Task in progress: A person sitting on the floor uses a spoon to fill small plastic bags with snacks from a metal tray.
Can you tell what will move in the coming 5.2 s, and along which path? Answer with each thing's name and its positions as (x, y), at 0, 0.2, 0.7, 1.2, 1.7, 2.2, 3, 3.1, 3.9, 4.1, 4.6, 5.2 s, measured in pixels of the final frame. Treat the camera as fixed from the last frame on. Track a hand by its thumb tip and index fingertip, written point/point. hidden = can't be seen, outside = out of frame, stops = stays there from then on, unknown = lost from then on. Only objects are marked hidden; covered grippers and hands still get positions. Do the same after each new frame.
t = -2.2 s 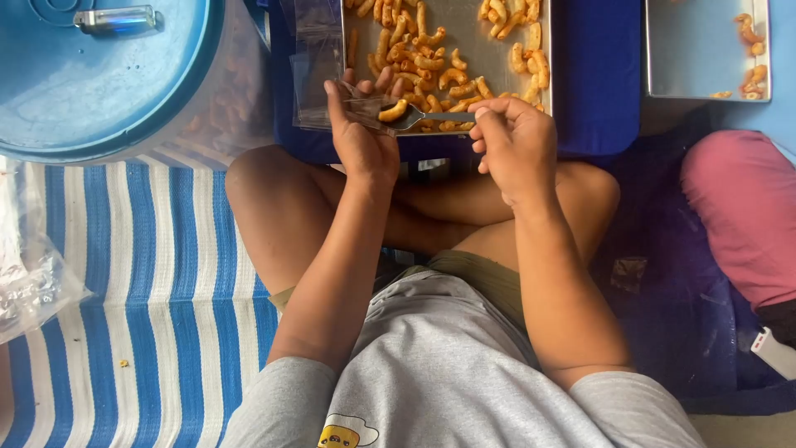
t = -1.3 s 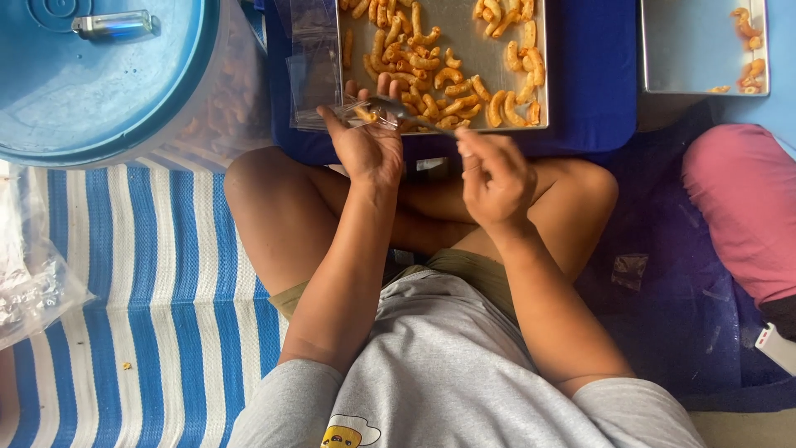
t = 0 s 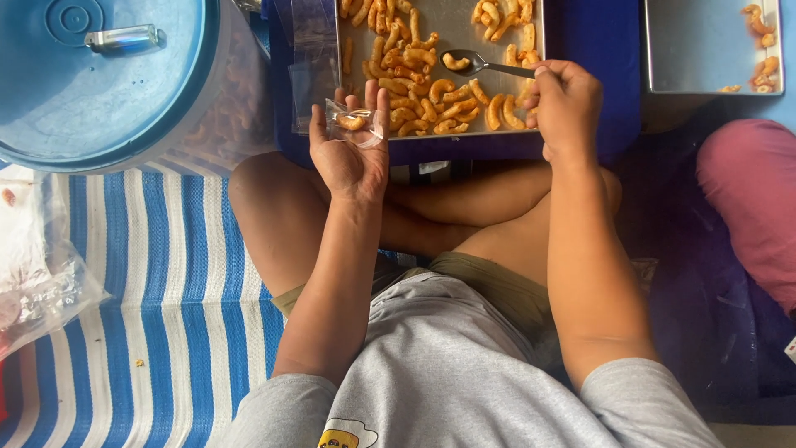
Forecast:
metal spoon: (488, 66) (493, 68) (448, 106) (469, 104) (453, 92) (491, 61) (468, 63) (484, 49) (431, 72) (441, 66) (400, 83) (434, 44)
small clear plastic bag: (353, 123) (369, 115) (392, 106) (425, 111) (413, 102) (329, 97) (322, 104) (321, 104) (330, 104) (342, 104) (370, 103) (324, 111)
left hand: (316, 109)/(341, 93) (332, 100)/(355, 82) (367, 93)/(393, 64) (404, 106)/(414, 95) (388, 104)/(401, 94) (302, 115)/(320, 100) (293, 121)/(313, 108) (292, 122)/(313, 106) (303, 122)/(316, 114) (315, 119)/(328, 113) (351, 111)/(366, 89) (300, 129)/(318, 114)
right hand: (542, 71)/(535, 66) (559, 65)/(547, 62) (507, 102)/(496, 97) (526, 90)/(518, 86) (505, 72)/(498, 72) (539, 64)/(534, 58) (519, 74)/(504, 63) (525, 61)/(517, 48) (481, 75)/(472, 70) (498, 75)/(486, 65) (456, 76)/(446, 68) (477, 47)/(468, 37)

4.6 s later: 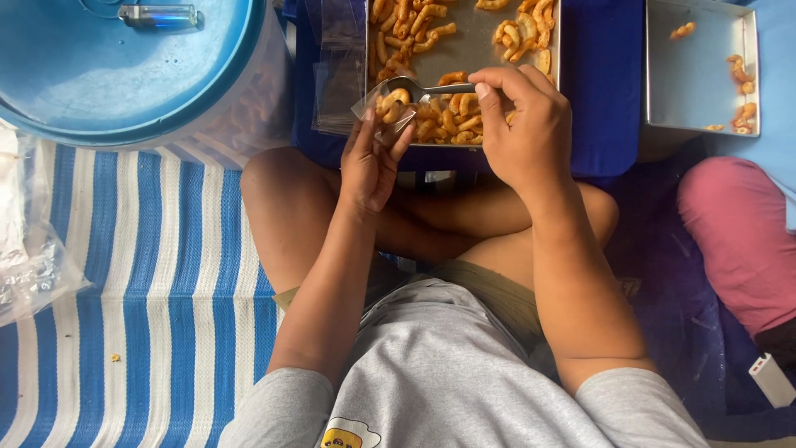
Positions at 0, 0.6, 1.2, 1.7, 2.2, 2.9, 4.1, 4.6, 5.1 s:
metal spoon: (429, 90) (454, 59) (437, 58) (415, 86) (407, 96) (442, 54) (465, 46) (413, 61) (445, 55)
small clear plastic bag: (386, 108) (338, 111) (344, 109) (355, 116) (354, 119) (352, 118) (350, 112) (352, 117) (361, 114)
left hand: (368, 113)/(382, 95) (314, 126)/(332, 115) (317, 123)/(337, 114) (331, 126)/(347, 124) (333, 126)/(350, 121) (329, 130)/(338, 118) (327, 126)/(336, 116) (330, 128)/(338, 117) (339, 124)/(348, 112)
right hand: (483, 89)/(475, 80) (493, 66)/(487, 57) (483, 69)/(473, 62) (466, 75)/(454, 74) (453, 87)/(445, 85) (482, 58)/(478, 50) (509, 50)/(504, 40) (450, 68)/(438, 64) (501, 63)/(489, 58)

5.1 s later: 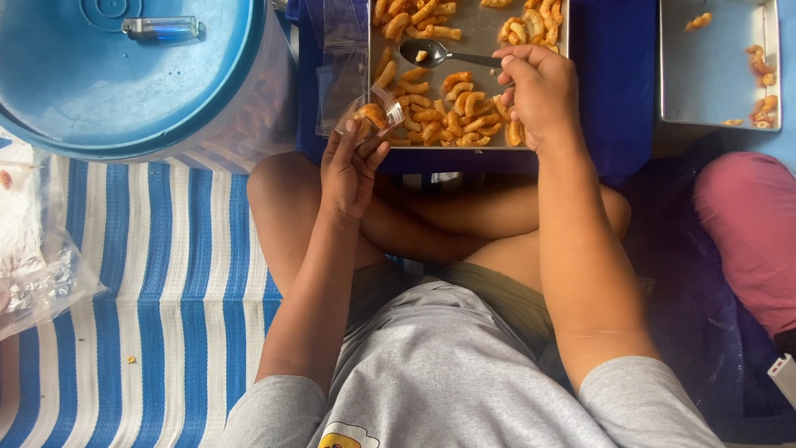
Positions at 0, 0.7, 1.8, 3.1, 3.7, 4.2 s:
metal spoon: (453, 56) (459, 77) (489, 89) (570, 35) (534, 77) (515, 86)
small clear plastic bag: (369, 117) (391, 103) (350, 114) (352, 114) (354, 117) (359, 116)
left hand: (348, 127)/(357, 114) (360, 112)/(380, 101) (320, 122)/(334, 111) (325, 120)/(346, 112) (329, 122)/(350, 115) (334, 124)/(348, 116)
right hand: (510, 62)/(498, 58) (512, 73)/(503, 65) (530, 98)/(521, 93) (582, 70)/(584, 50) (571, 103)/(564, 93) (555, 108)/(547, 102)

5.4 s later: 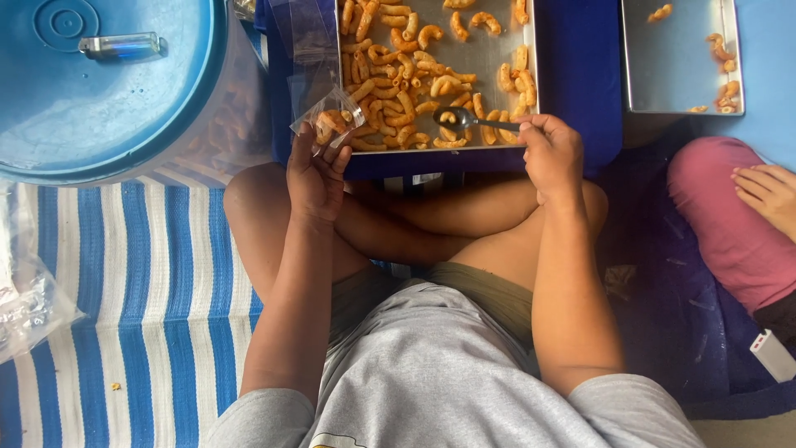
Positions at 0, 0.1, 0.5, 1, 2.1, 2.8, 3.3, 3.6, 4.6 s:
metal spoon: (479, 122) (481, 127) (486, 129) (459, 133) (464, 97) (452, 100) (533, 35) hidden hidden
small clear plastic bag: (330, 122) (329, 121) (329, 123) (336, 127) (408, 118) (405, 112) (410, 113) (413, 111) (417, 128)
left hand: (300, 128)/(315, 130) (302, 129)/(315, 131) (302, 129)/(314, 130) (307, 131)/(316, 119) (382, 115)/(396, 103) (381, 112)/(403, 103) (381, 120)/(405, 107) (383, 114)/(408, 96) (403, 127)/(413, 117)
right hand: (525, 126)/(518, 122) (526, 130)/(518, 125) (532, 136)/(522, 131) (505, 138)/(499, 133) (527, 81)/(517, 80) (494, 102)/(492, 97) (584, 64)/(570, 45) (453, 87)/(464, 77) (427, 130)/(440, 124)

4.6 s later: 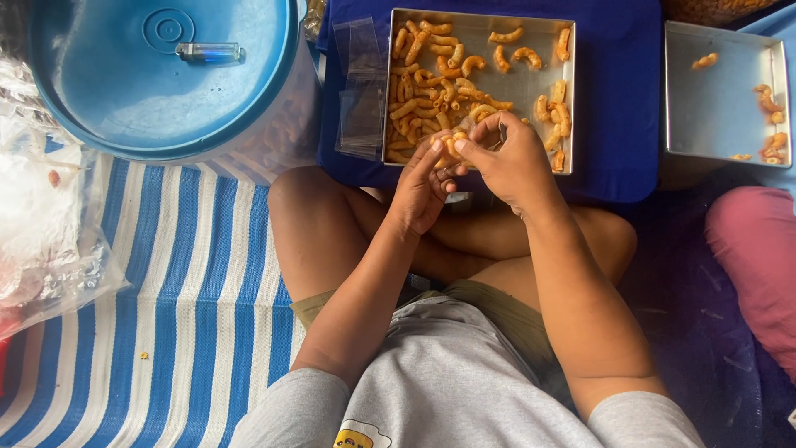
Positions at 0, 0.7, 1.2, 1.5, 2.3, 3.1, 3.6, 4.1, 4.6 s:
small clear plastic bag: (453, 143) (465, 143) (715, 95) (694, 99) (686, 118) stops
left hand: (438, 142)/(448, 134) (427, 138)/(443, 145) (400, 177)/(412, 164) (344, 170)/(358, 157) (252, 102)/(244, 90) (254, 112)/(248, 99) (369, 120)/(364, 102) (363, 115)/(368, 109) (366, 118)/(366, 108)
right hand: (461, 146)/(474, 141) (478, 164)/(467, 154) (709, 101)/(708, 97) (700, 122)/(695, 120) (652, 164)/(660, 140) (637, 155)/(638, 142) (635, 161)/(629, 152) (632, 168)/(628, 158) (635, 171)/(632, 162)

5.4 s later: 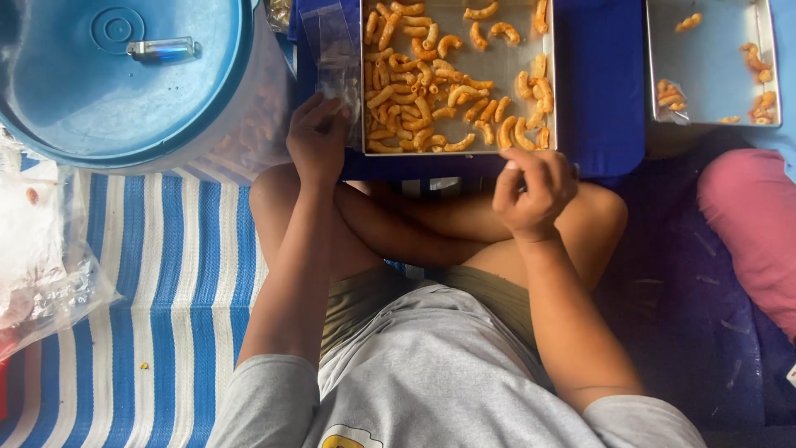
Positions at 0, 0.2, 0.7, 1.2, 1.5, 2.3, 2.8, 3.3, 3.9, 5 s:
small clear plastic bag: hidden hidden hidden hidden (339, 96) (340, 105) (387, 131) (352, 130) (402, 135) (427, 118)
left hand: (339, 110)/(334, 100) (350, 119)/(327, 92) (329, 108)/(333, 101) (327, 93)/(329, 84) (324, 85)/(321, 71) (344, 110)/(343, 92) (369, 119)/(377, 108) (323, 122)/(325, 109) (393, 161)/(388, 146) (415, 146)/(411, 156)
right hand: (517, 157)/(502, 150) (491, 165)/(473, 157) (501, 160)/(483, 152) (499, 162)/(487, 154) (468, 148)/(456, 144) (422, 175)/(411, 164) (391, 164)/(400, 122) (382, 168)/(379, 150) (421, 133)/(421, 130) (421, 147)/(414, 151)

